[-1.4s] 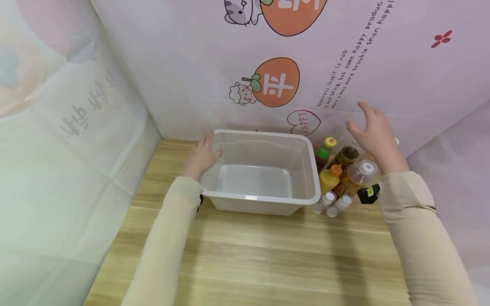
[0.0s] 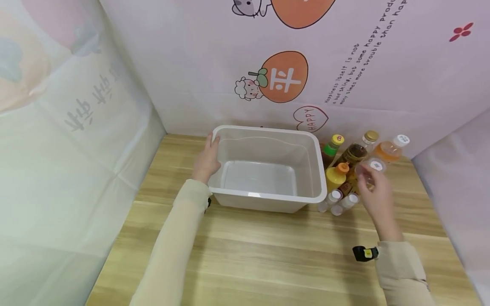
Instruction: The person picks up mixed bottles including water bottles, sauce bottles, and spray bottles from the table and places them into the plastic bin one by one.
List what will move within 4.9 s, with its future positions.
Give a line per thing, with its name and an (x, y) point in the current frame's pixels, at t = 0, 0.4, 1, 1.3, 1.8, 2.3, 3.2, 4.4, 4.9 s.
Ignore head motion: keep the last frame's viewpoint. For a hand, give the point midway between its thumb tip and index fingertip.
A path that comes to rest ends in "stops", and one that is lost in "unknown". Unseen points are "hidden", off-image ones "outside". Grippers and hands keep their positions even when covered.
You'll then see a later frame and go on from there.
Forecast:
small clear bottle with white cap: (344, 205) (344, 205) (344, 205) (344, 205) (343, 205) (343, 205) (359, 197) (314, 153) (283, 150)
right hand: (366, 171) (370, 182) (364, 190) (361, 191) (355, 195) (355, 198) (374, 189) (323, 140) (289, 138)

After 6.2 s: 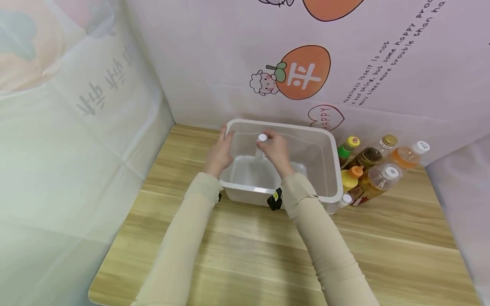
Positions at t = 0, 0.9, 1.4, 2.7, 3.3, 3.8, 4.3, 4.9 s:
small clear bottle with white cap: (260, 148) (265, 138) (260, 143) (251, 154) stops
right hand: (265, 138) (270, 128) (266, 133) (255, 146) (254, 148) (256, 146) (257, 147) (263, 132)

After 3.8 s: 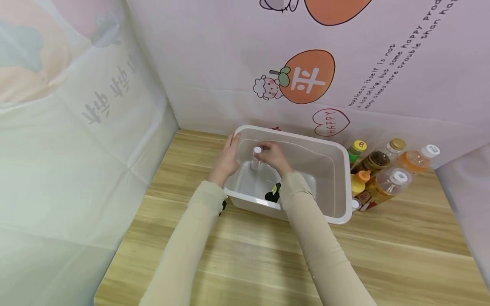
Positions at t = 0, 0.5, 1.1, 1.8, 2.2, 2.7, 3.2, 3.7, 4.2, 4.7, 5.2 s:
small clear bottle with white cap: (354, 206) (354, 206) (354, 206) (354, 206) (354, 206) (354, 206) (354, 206) (353, 208) (355, 211) (369, 211) (381, 194)
right hand: (260, 151) (261, 151) (267, 136) (311, 133) (365, 157) (374, 195) (361, 205) (357, 206) (361, 208) (379, 203) (395, 182)

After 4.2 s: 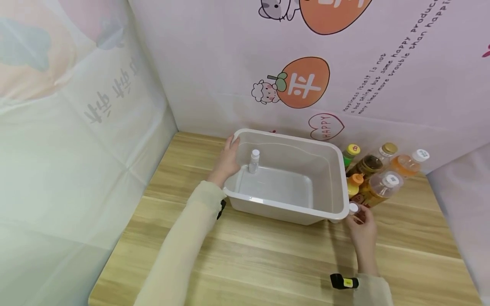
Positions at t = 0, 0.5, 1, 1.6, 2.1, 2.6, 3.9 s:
small clear bottle with white cap: (348, 211) (361, 209) (372, 192) (326, 163) (291, 150) (277, 149) (269, 160)
right hand: (355, 209) (372, 204) (386, 184) (336, 153) (301, 141) (283, 140) (276, 153)

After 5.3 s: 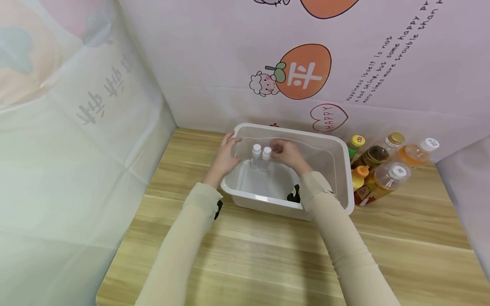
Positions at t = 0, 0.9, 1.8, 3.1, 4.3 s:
right hand: (276, 150) (278, 149) (296, 132) (373, 158) (408, 168)

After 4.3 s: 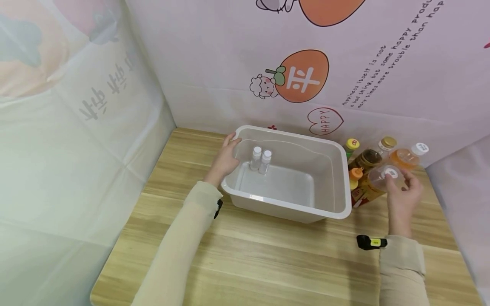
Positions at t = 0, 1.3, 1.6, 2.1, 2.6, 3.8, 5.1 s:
amber drink bottle with red label and white cap: (374, 184) (376, 186) (377, 184) (386, 181) (399, 174) (366, 147) (300, 156)
right hand: (400, 171) (397, 174) (399, 173) (416, 167) (440, 158) (397, 123) (319, 135)

